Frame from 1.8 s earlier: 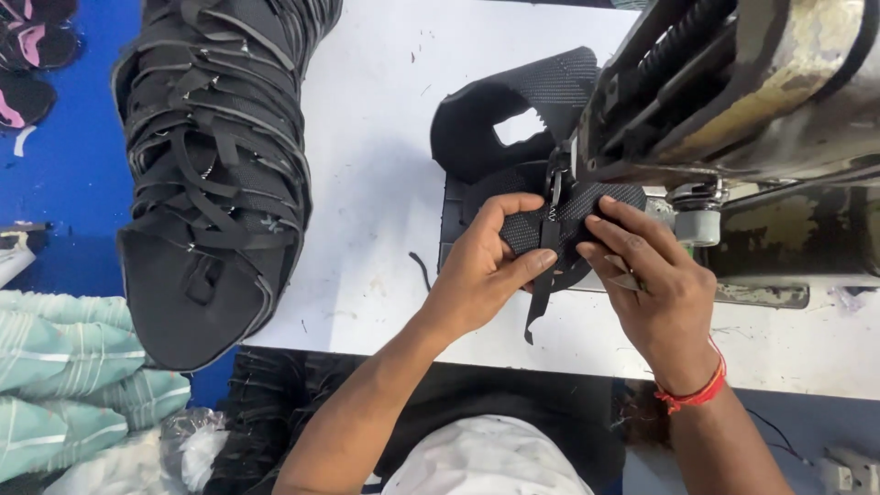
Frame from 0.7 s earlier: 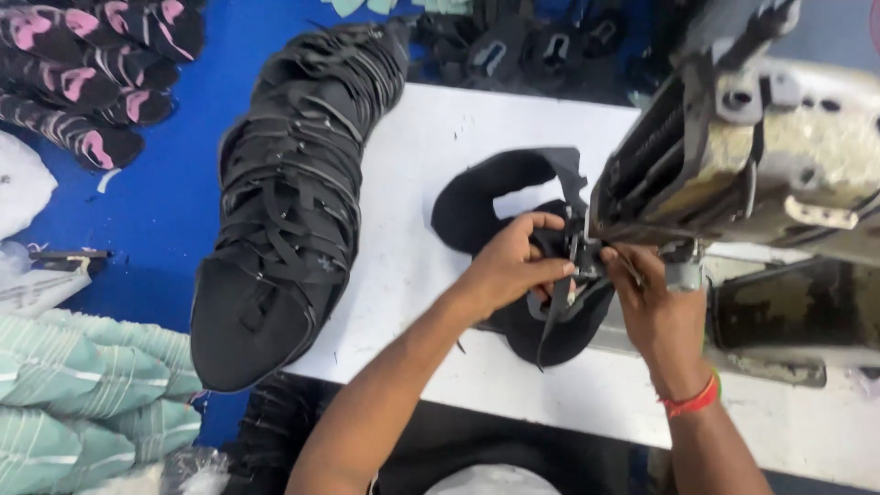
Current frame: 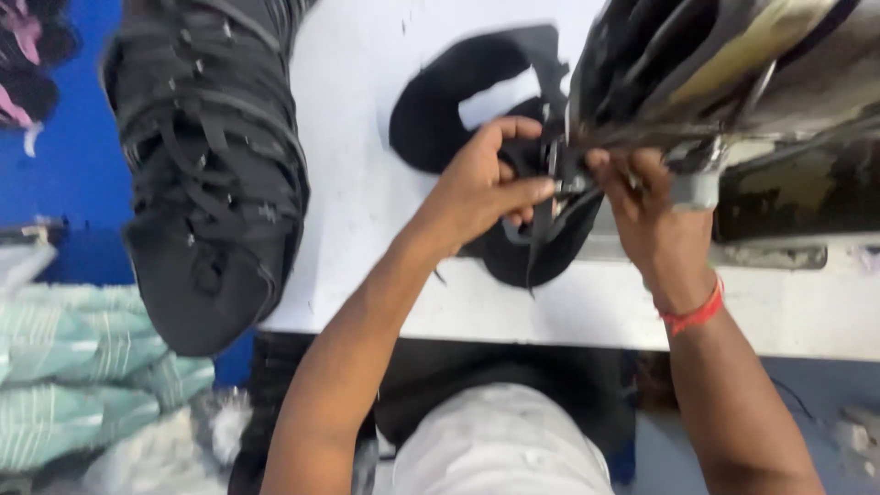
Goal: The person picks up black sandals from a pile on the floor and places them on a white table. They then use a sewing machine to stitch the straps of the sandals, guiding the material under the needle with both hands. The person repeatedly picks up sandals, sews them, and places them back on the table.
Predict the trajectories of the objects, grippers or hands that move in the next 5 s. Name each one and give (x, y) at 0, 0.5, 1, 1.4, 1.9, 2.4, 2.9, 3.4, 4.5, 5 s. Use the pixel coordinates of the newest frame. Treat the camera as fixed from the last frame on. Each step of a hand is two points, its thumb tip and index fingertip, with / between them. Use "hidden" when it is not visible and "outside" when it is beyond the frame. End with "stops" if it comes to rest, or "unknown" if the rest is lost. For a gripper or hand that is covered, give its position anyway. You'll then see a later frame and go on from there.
black mesh shoe upper: (465, 91) (441, 143) (441, 143) (441, 143) (394, 143) (409, 193) (414, 190) (442, 282) (411, 151) (406, 134)
black mesh shoe upper: (543, 213) (525, 250) (518, 263) (518, 247) (515, 187) (507, 168) (508, 169) (502, 195) (502, 178) (503, 165)
small green thread snips: hidden hidden hidden (602, 253) (595, 245) (584, 234) (565, 221) (562, 235) (520, 239) (535, 251)
left hand: (548, 192)/(535, 141) (534, 218)/(523, 173) (532, 226)/(520, 178) (532, 163)/(524, 175) (513, 186)/(508, 169) (522, 176)/(516, 159) (519, 174)/(514, 161) (488, 217)/(458, 216) (409, 174)/(366, 191) (431, 206)/(389, 213)
right hand: (598, 172)/(613, 175) (577, 198)/(581, 196) (577, 206)/(580, 200) (599, 236)/(581, 251) (675, 190)/(684, 181) (577, 219)/(563, 170) (563, 215)/(552, 162) (559, 235)/(550, 181) (487, 243)/(521, 204) (463, 217)/(498, 213)

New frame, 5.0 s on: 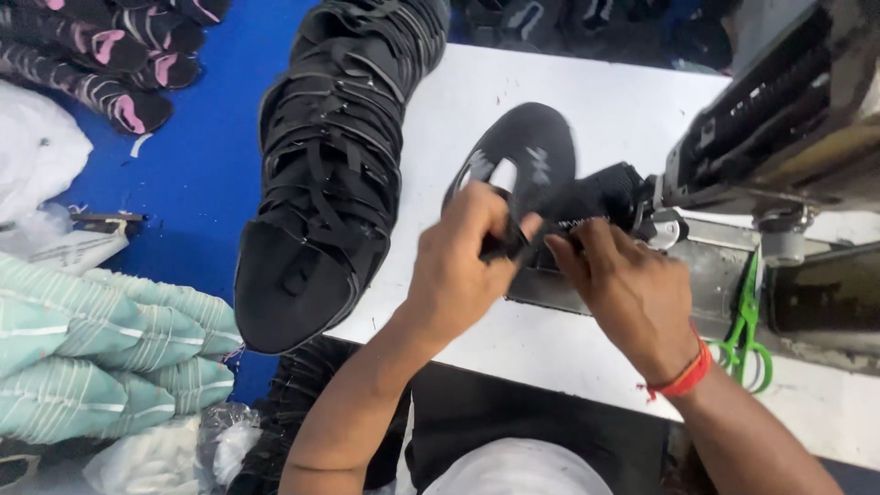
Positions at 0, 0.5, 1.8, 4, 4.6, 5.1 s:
black mesh shoe upper: (525, 162) (521, 16) hidden hidden hidden hidden
black mesh shoe upper: (602, 203) (598, 210) (610, 179) (608, 311) (629, 289) (641, 290)
small green thread snips: (625, 289) (634, 302) (664, 241) hidden (657, 380) (678, 353)
left hand: (540, 231)/(502, 231) (543, 131)/(512, 133) (608, 192)/(600, 174) (602, 300)/(578, 286) (629, 286)/(610, 254) (629, 284)/(625, 273)
right hand: (557, 247)/(591, 248) (583, 303)/(620, 265) (661, 237)/(657, 182) (778, 432)/(785, 420) (626, 361)/(621, 345) (635, 334)/(655, 323)

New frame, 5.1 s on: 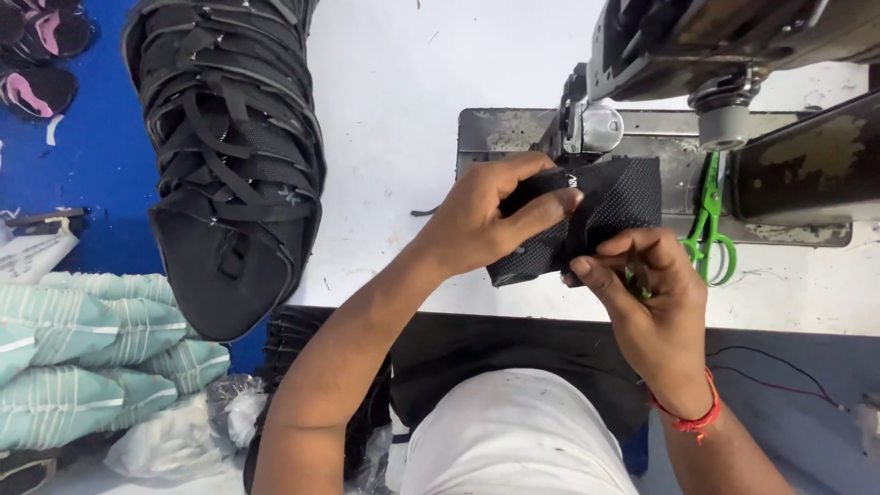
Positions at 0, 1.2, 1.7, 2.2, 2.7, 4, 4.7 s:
black mesh shoe upper: (584, 217) (573, 206) (569, 243) (577, 195) (580, 184) (584, 151) (588, 154)
small green thread snips: (635, 279) (637, 262) (636, 191) (685, 133) (696, 131) (605, 239) (603, 253)
left hand: (571, 212)/(569, 200) (567, 188)/(555, 194) (569, 217)/(557, 220) (573, 161)/(567, 169) (574, 153)/(559, 159) (563, 210)/(533, 139) (566, 202)/(559, 148)
right hand: (588, 265)/(609, 250) (586, 245)/(609, 235) (591, 190)/(622, 181) (618, 148)/(634, 133) (617, 132)/(620, 126) (591, 206)/(580, 177) (595, 205)/(584, 189)

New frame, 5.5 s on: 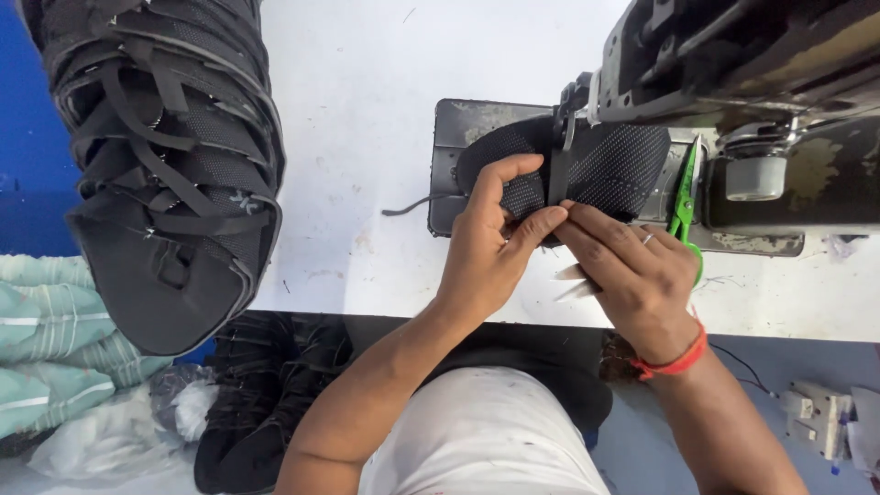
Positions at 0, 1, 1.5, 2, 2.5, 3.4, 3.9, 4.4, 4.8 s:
black mesh shoe upper: (571, 168) (545, 170) (553, 160) (538, 160) (539, 153) (539, 149) (545, 152) (530, 151) (536, 152)
small green thread snips: (582, 281) (634, 200) (669, 219) (636, 216) (602, 212) (605, 204) (615, 215) (604, 249) (610, 244)
left hand: (557, 210)/(538, 159) (555, 170)/(524, 126) (558, 167)/(535, 115) (546, 164)/(541, 128) (540, 167)/(539, 125) (545, 160)/(535, 114) (550, 150)/(544, 105) (520, 198)/(517, 182) (540, 199)/(536, 190)
right hand: (574, 238)/(564, 219) (596, 170)/(601, 145) (637, 180)/(648, 157) (677, 133)/(707, 99) (604, 204)/(594, 143) (609, 211)/(599, 138) (605, 214)/(611, 147) (576, 219)/(587, 181) (584, 205)/(586, 172)

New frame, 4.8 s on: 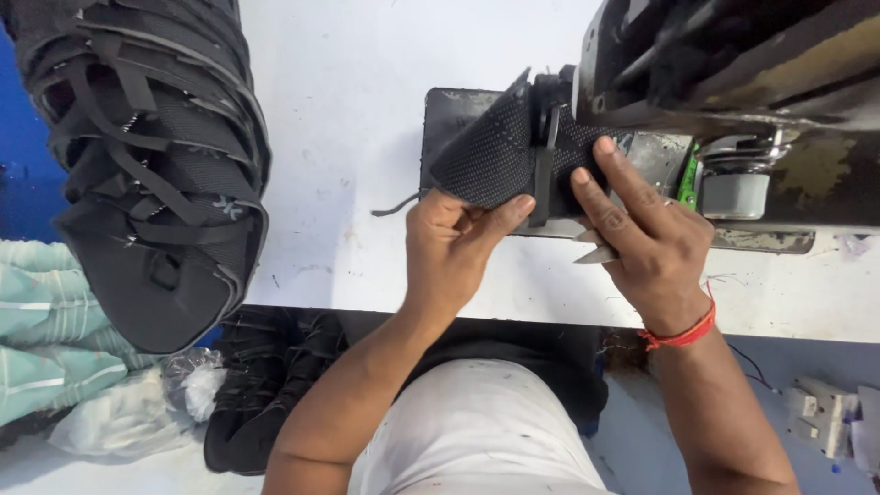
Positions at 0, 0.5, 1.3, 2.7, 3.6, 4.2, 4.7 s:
black mesh shoe upper: (523, 151) (521, 139) (521, 98) (501, 107) stops
black mesh shoe upper: (158, 272) (158, 272) (158, 272) (167, 323) (486, 442) (581, 279) (569, 231)
small green thread snips: (600, 247) (605, 235) hidden (595, 329) (642, 281) (683, 240) (684, 184)
left hand: (523, 203)/(519, 193) (522, 193)/(518, 189) (521, 142)/(527, 135) (202, 277)/(228, 273) (462, 474)/(469, 416) (567, 313)/(532, 264) (557, 242)/(516, 219)
right hand: (573, 206)/(574, 173) (578, 203)/(579, 161) (625, 210)/(643, 177) (557, 310)/(559, 293) (607, 386)/(622, 296) (614, 285)/(666, 235) (598, 218)/(631, 156)

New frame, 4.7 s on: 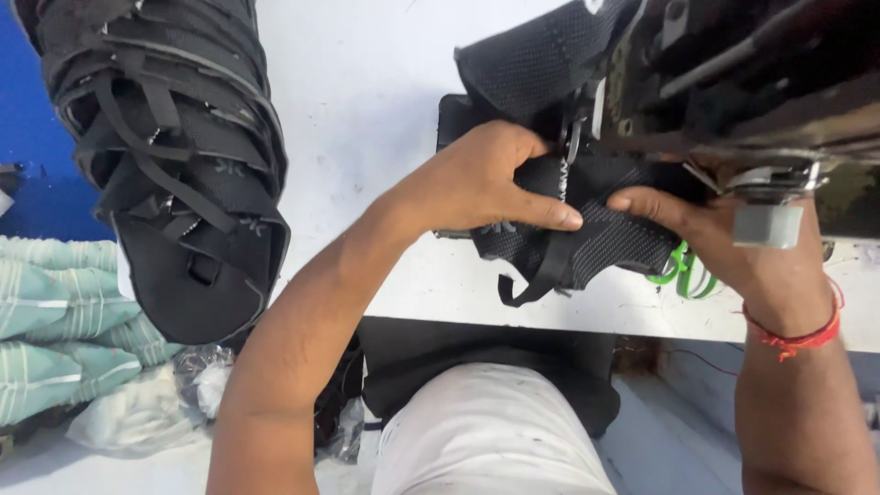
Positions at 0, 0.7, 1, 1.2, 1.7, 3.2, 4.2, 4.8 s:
black mesh shoe upper: (584, 220) (580, 238) (576, 227) (573, 238) (563, 204) (591, 153) (588, 159) (575, 145)
small green thread snips: (705, 176) (601, 281) (566, 317) (563, 316) (710, 273) (614, 323) (645, 311) (661, 200)
left hand: (572, 229)/(533, 207) (569, 225)/(538, 203) (563, 226)/(529, 202) (560, 220)/(531, 159) (543, 240)/(535, 158) (555, 199)/(561, 137) (563, 216)/(550, 141) (574, 177)/(556, 105)
right hand: (615, 208)/(652, 147) (623, 209)/(641, 175) (566, 296)/(559, 250) (553, 284)/(537, 246) (630, 228)/(649, 212) (596, 275)/(590, 252) (600, 257)/(607, 231) (623, 165)/(631, 142)

